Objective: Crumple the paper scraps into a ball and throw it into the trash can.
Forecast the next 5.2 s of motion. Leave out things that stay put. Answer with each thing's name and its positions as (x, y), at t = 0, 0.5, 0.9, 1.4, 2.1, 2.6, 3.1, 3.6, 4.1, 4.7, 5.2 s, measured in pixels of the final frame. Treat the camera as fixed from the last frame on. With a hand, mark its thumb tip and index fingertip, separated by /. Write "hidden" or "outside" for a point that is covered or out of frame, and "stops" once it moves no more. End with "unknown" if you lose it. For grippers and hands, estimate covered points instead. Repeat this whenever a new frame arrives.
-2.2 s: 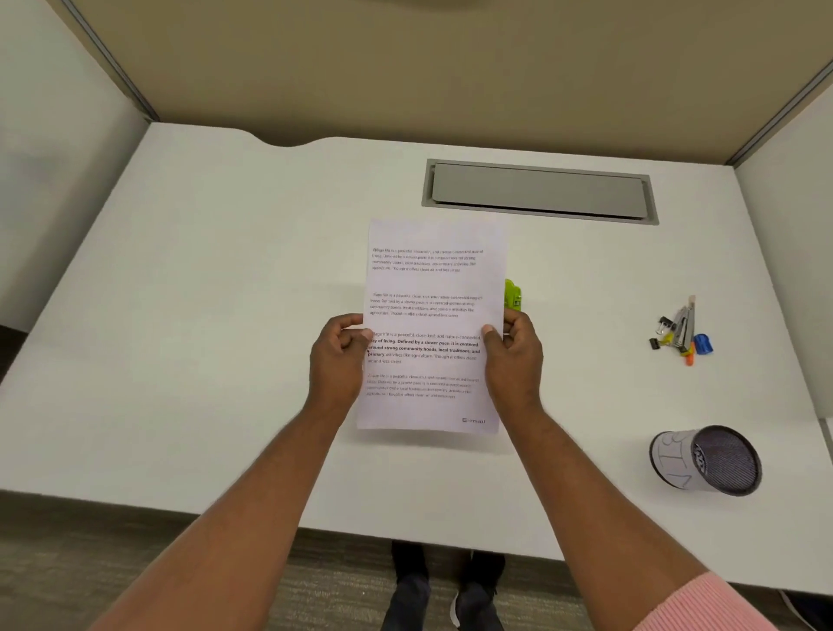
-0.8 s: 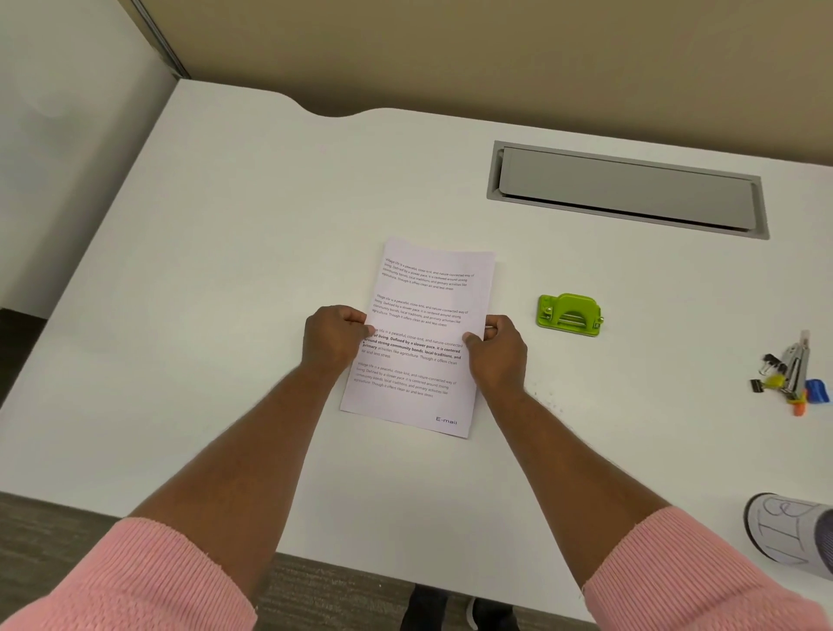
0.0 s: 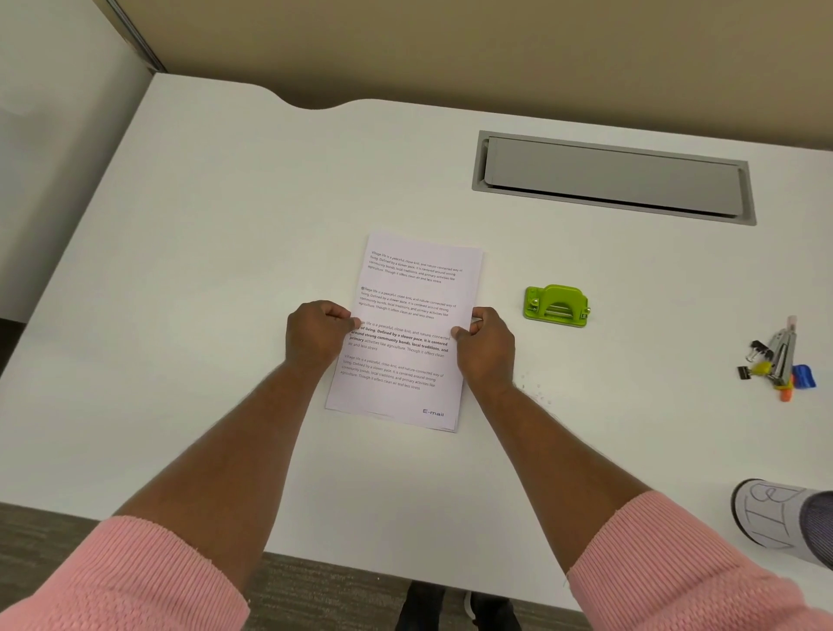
tiny white paper scraps: (532, 389) (532, 389) (532, 389) (532, 389) (523, 398) (515, 404) (513, 401) hidden hidden hidden hidden
left hand: (360, 322)/(349, 321) (356, 326)/(348, 320) (354, 327)/(346, 320) (379, 344)/(371, 327) (518, 415)/(505, 365) (529, 415)/(535, 379) (518, 412)/(529, 416) (523, 414)/(528, 414) (541, 423)/(555, 418) (821, 507)/outside outside
right hand: (457, 331)/(468, 319) (457, 334)/(461, 318) (456, 330)/(475, 308) (476, 350)/(485, 331) (542, 413)/(544, 377) (557, 427)/(538, 412) (559, 434)/(537, 419) (563, 433)/(544, 419) (591, 441)/(581, 434) outside outside

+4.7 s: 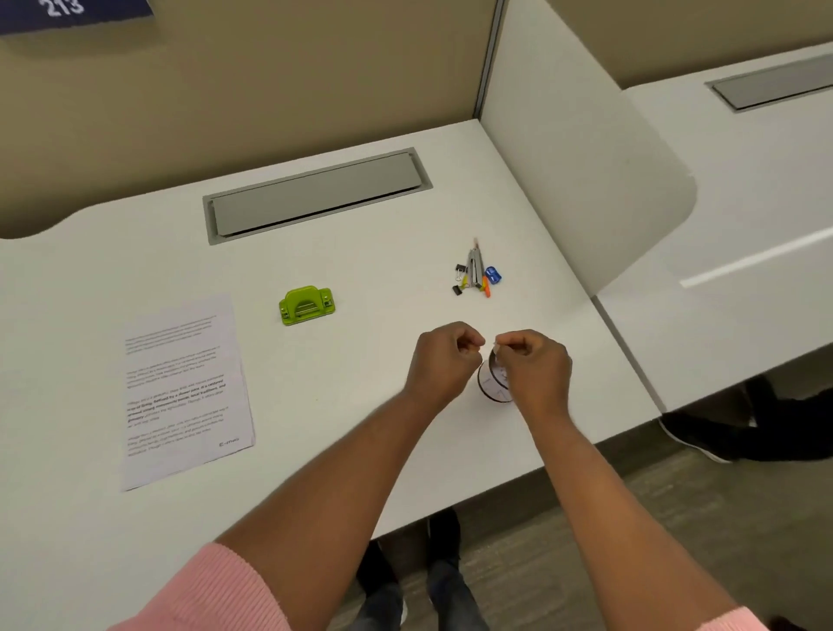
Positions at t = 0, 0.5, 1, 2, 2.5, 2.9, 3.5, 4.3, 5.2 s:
left hand: (471, 355)/(485, 349) (503, 357)/(519, 346) (503, 357)/(508, 351) (310, 396)/(290, 371) (317, 404)/(308, 388) (311, 396)/(317, 406) (305, 406)/(307, 411) (384, 364)/(388, 364) (512, 360)/(518, 357)
right hand: (505, 350)/(501, 343) (539, 359)/(536, 357) (521, 356)/(516, 351) (336, 386)/(320, 372) (343, 405)/(339, 387) (339, 397)/(336, 403) (330, 401)/(328, 407) (404, 373)/(398, 375) (535, 358)/(521, 355)

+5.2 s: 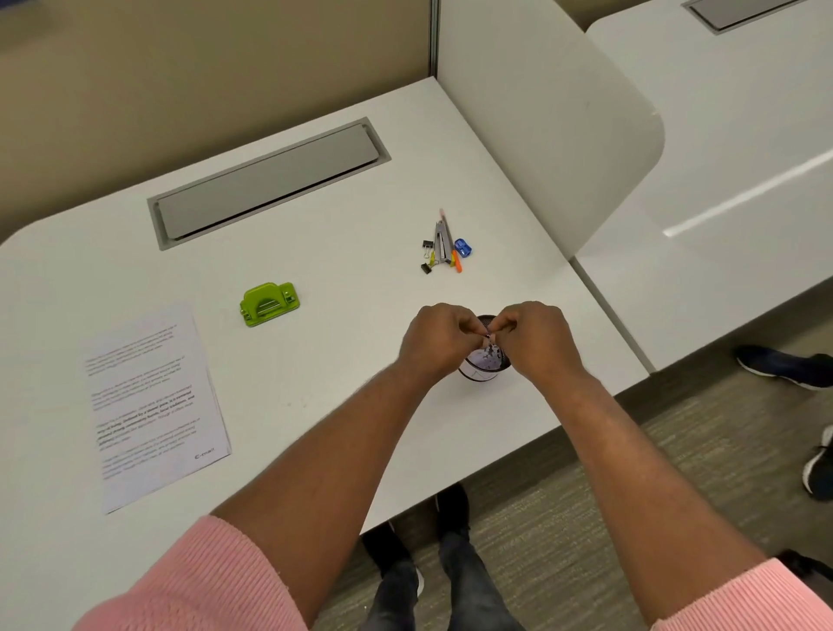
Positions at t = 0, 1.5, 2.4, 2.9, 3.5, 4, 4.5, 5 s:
left hand: (480, 340)/(486, 336) (279, 409)/(273, 404) (277, 407)/(284, 415) (278, 409)/(281, 412) (329, 387)/(334, 381) (476, 332)/(474, 328) (479, 329)/(483, 325) (373, 370)/(370, 364)
right hand: (504, 334)/(489, 333) (307, 408)/(321, 397) (304, 396)/(310, 398) (353, 397)/(349, 402) (365, 399)/(354, 398) (487, 329)/(479, 326) (504, 328)/(493, 324) (405, 354)/(401, 343)

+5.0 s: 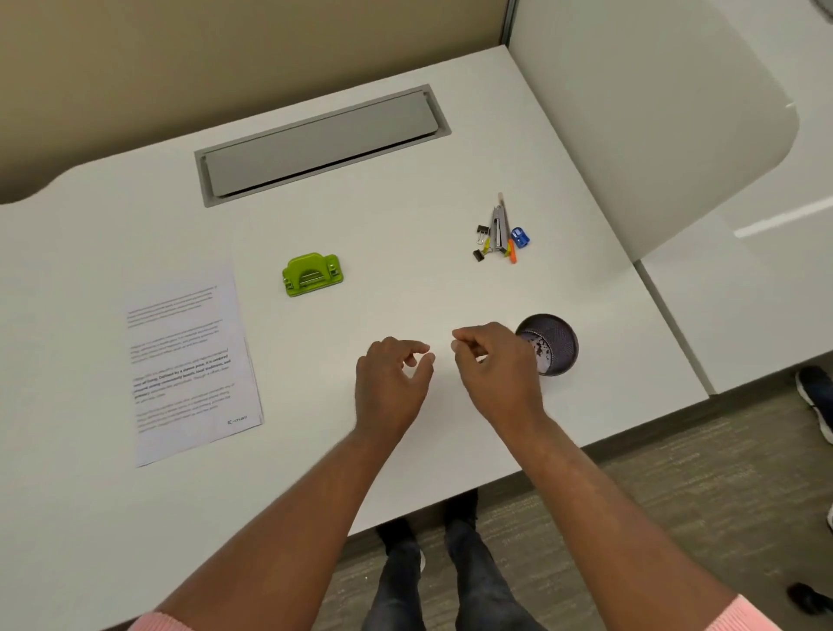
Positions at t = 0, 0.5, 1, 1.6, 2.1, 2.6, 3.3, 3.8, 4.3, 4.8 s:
left hand: (420, 358)/(417, 352) (364, 404)/(319, 374) (386, 411)/(365, 370) (372, 405)/(351, 367) (379, 414)/(370, 373) (358, 412)/(347, 373) (352, 410)/(336, 375) (354, 405)/(339, 381) (349, 400)/(338, 369) (347, 402)/(334, 366)
right hand: (458, 346)/(454, 334) (416, 397)/(443, 356) (428, 394)/(454, 356) (418, 384)/(437, 346) (394, 410)/(399, 367) (372, 413)/(385, 371) (393, 392)/(386, 354) (369, 393)/(363, 368) (372, 387)/(368, 387) (367, 390)/(369, 390)

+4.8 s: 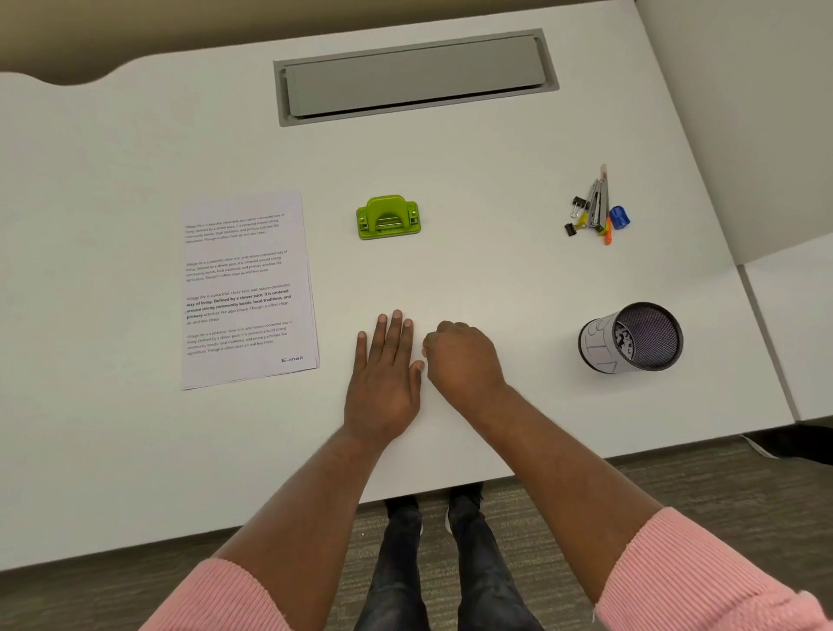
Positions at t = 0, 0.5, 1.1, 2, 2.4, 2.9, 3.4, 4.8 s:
left hand: (412, 360)/(401, 321) (412, 361)/(401, 321) (474, 362)/(460, 320) (530, 360)/(517, 316) (430, 364)/(405, 322) (399, 374)/(376, 333) (400, 371)/(375, 332) (434, 367)/(424, 324)
right hand: (434, 352)/(434, 353) (491, 354)/(476, 345) (669, 336)/(658, 331) (665, 326)/(656, 316) (485, 347)/(480, 340) (428, 344)/(427, 352) (482, 369)/(466, 354) (470, 343)/(473, 349)

